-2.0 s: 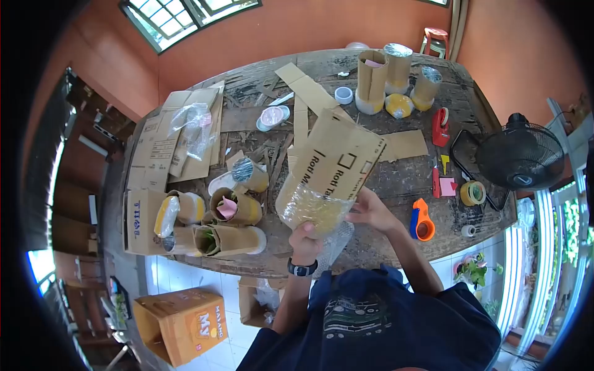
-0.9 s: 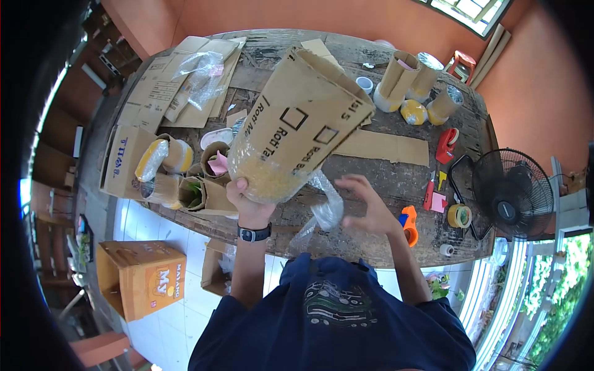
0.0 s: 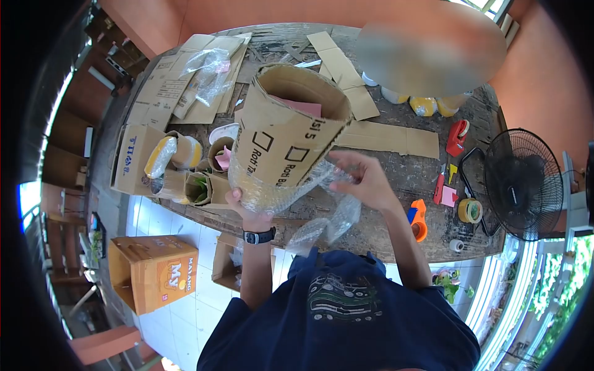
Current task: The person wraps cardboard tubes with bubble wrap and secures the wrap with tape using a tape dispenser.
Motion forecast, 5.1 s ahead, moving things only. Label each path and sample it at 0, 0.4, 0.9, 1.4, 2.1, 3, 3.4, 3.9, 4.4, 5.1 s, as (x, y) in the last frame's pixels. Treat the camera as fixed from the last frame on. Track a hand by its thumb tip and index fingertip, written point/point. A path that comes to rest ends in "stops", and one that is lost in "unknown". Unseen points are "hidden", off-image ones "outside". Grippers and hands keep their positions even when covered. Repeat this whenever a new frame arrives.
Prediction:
wide cardboard tube with Roti print: (283, 139) (288, 136) (294, 147) (313, 156) (313, 172) (341, 176) (315, 154) (301, 158) (294, 168) (345, 227)
bubble wrap strip: (329, 195) (325, 185) (315, 211) (325, 214) (311, 223) (345, 230) (351, 220) (346, 217) (344, 235) (404, 205)
pink paper note: (297, 108) (306, 114) (316, 121) (322, 125) (331, 158) hidden hidden hidden hidden hidden
left hand: (233, 189)/(248, 155) (241, 176)/(257, 149) (247, 185)/(262, 165) (276, 187)/(286, 166) (261, 188)/(270, 167) (312, 204)/(299, 171) (283, 174)/(290, 162) (285, 180)/(269, 164) (264, 180)/(276, 176) (328, 237)/(327, 197)
right hand: (333, 186)/(331, 162) (337, 196)/(352, 158) (329, 190)/(334, 185) (346, 204)/(360, 191) (336, 219)/(343, 190) (371, 273)/(360, 257) (387, 264)/(373, 249) (417, 267)/(417, 236) (440, 293)/(429, 286) (440, 133)/(433, 119)

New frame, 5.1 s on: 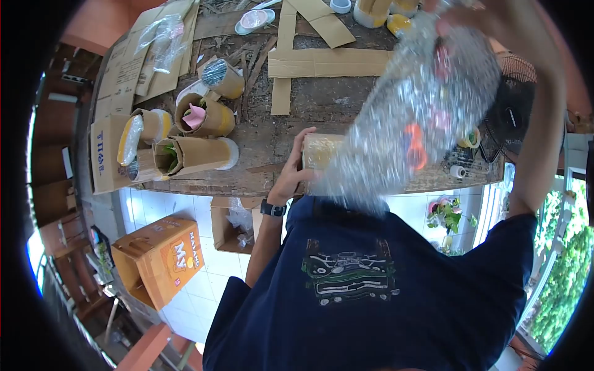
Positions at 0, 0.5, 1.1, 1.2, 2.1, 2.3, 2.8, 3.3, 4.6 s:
wide cardboard tube with Roti print: (339, 160) (365, 198) (341, 193) (345, 194) (338, 204) (340, 199) (347, 202) (327, 190) (275, 101)
bubble wrap strip: (408, 121) (341, 136) (304, 172) (305, 173) (297, 185) (301, 182) (324, 146) (288, 178) (255, 141)
left hand: (321, 174)/(312, 129) (315, 204)/(326, 149) (284, 198)/(295, 147) (282, 201)/(295, 147) (273, 214)/(286, 138) (272, 210)/(283, 134) (284, 198)/(301, 138) (259, 195)/(271, 150) (244, 151)/(243, 124)
right hand: (446, 23)/(434, 4) (343, 52)/(339, 47) (340, 160)/(300, 132) (329, 166)/(298, 137) (336, 167)/(305, 119) (315, 171)/(300, 131) (353, 83)/(345, 72) (317, 169)/(313, 147) (297, 186)/(292, 171)

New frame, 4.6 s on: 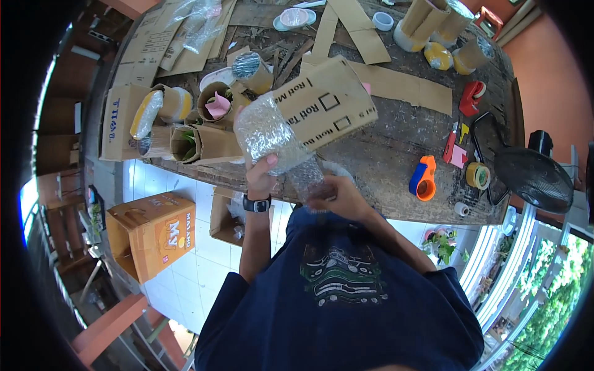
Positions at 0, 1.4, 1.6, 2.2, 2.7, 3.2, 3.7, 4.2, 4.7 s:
wide cardboard tube with Roti print: (306, 113) (346, 213) (340, 205) (315, 134) (317, 134) (333, 136) (341, 152) (341, 144) (337, 139)
bubble wrap strip: (278, 148) (308, 184) (297, 198) (289, 161) (289, 160) (316, 160) (320, 161) (319, 149) (314, 142)
pink paper note: (367, 89) (420, 221) (407, 217) (364, 124) (368, 128) (372, 117) (378, 150) (379, 147) (366, 85)
left hand: (267, 158)/(269, 128) (294, 206)/(310, 167) (284, 208)/(305, 173) (268, 157)/(286, 140) (262, 150)/(286, 134) (293, 145)/(311, 137) (310, 148)/(309, 138) (316, 150)/(318, 136) (317, 162)/(317, 135)
right hand: (312, 201)/(309, 185) (330, 130)/(338, 139) (338, 187)/(340, 194) (326, 198)/(321, 196) (333, 156)/(330, 141) (333, 178)/(339, 168) (327, 187)/(328, 182) (321, 165)/(321, 161) (327, 148)/(329, 147)

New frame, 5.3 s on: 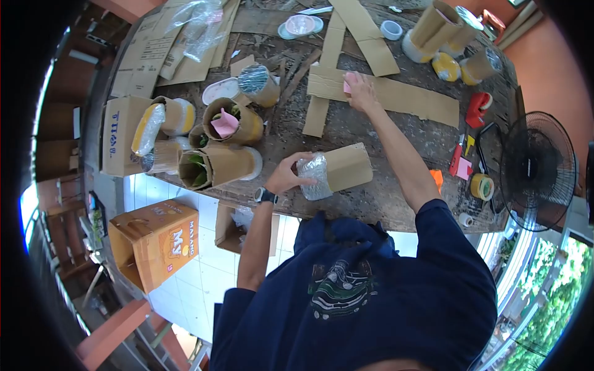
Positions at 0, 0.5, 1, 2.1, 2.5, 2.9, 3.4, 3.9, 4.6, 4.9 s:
wide cardboard tube with Roti print: (336, 171) (325, 168) (323, 172) (336, 183) (327, 194) stops
bubble wrap strip: (314, 176) (301, 178) (301, 182) (317, 176) (319, 174) (317, 176) (313, 174) (316, 174) (327, 172) (327, 171)
pink paper note: (349, 85) (358, 123) (346, 157) hidden hidden hidden hidden hidden hidden hidden
orange and blue tape dispenser: (436, 180) (436, 180) (436, 180) (430, 183) (364, 169) (354, 167) (349, 166) (349, 168) (377, 171) (378, 172)
left hand: (314, 183)/(313, 160) (299, 187)/(297, 161) (296, 193)/(296, 163) (316, 177)/(324, 153) (325, 173)/(341, 163) (324, 175)/(346, 163) (318, 173)/(340, 149) (312, 153)/(323, 156) (330, 169)/(325, 158) (330, 170)/(326, 158)
right hand: (349, 97)/(346, 76) (367, 124)/(363, 119) (347, 151)/(351, 148) (421, 187)/(423, 191) (364, 172)/(374, 177) (350, 172)/(365, 170) (344, 173)/(361, 170) (346, 174)/(362, 172) (373, 178)/(392, 176) (375, 179)/(391, 178)

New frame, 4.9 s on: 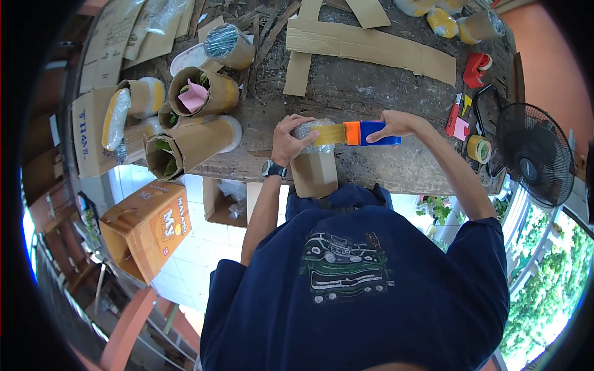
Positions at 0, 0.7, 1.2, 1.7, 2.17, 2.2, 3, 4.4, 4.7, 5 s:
wide cardboard tube with Roti print: (314, 160) (314, 160) (316, 160) (316, 159) (315, 158) (315, 158) (317, 159) (300, 147) (299, 146) (294, 123)
bubble wrap strip: (314, 135) (314, 136) (315, 135) (313, 136) (310, 138) (310, 138) (310, 141) (296, 117) (301, 113) (296, 108)
pink paper note: hidden hidden hidden hidden hidden hidden hidden (311, 173) (307, 161) (301, 127)
orange and blue tape dispenser: (372, 134) (378, 137) (367, 135) (364, 134) (387, 127) (391, 123) (392, 123) (389, 127) stops
left hand: (317, 134)/(312, 121) (318, 134)/(313, 120) (318, 134)/(314, 120) (313, 133)/(309, 120) (316, 133)/(329, 110) (316, 133)/(330, 111) (327, 128)/(336, 125) (284, 135)/(270, 128) (280, 120)/(286, 122) (270, 103)/(283, 105)
right hand: (368, 142)/(386, 140) (377, 146)/(391, 144) (355, 141)/(378, 141) (345, 146)/(361, 137) (378, 133)/(400, 143) (382, 129)/(403, 142) (382, 139)/(392, 134) (301, 156)/(316, 162) (307, 137)/(311, 161) (322, 107)/(321, 135)

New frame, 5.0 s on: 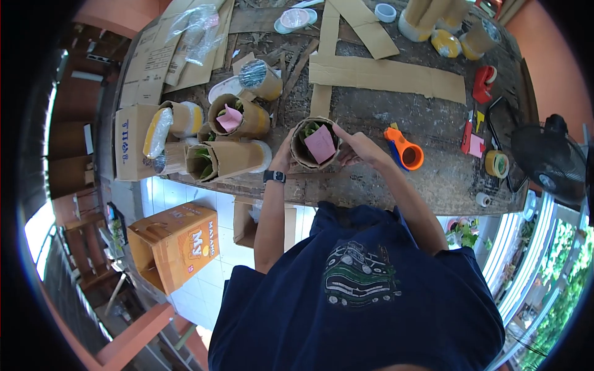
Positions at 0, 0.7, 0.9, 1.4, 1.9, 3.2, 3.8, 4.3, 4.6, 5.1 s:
wide cardboard tube with Roti print: (316, 145) (337, 123) (344, 88) (330, 21) stops
bubble wrap strip: (318, 133) (311, 125) (318, 98) (322, 38) (331, 39) stops
pink paper note: (320, 145) (341, 120) (349, 79) (326, 11) stops
tall cardboard tube with white base and plant: (227, 160) (227, 160) (227, 160) (227, 160) (226, 162) (208, 169) (245, 154) (267, 18) (275, 13) (277, 15)
left hand: (295, 128)/(307, 131) (300, 114)/(302, 115) (311, 93)/(302, 88) (315, 162)/(309, 155) (268, 165)/(250, 167) (243, 163)/(220, 172) (294, 158)/(285, 148) (302, 34)/(272, 39) (299, 38)/(270, 34) (335, 172)/(335, 168)
right hand: (337, 127)/(339, 154) (331, 151)/(334, 120) (332, 119)/(335, 94) (316, 35)/(343, 17) (354, 99)/(368, 84) (359, 167)/(360, 155) (357, 167)/(359, 156) (380, 176)/(383, 168) (381, 191)/(384, 184) (367, 188)/(370, 181)

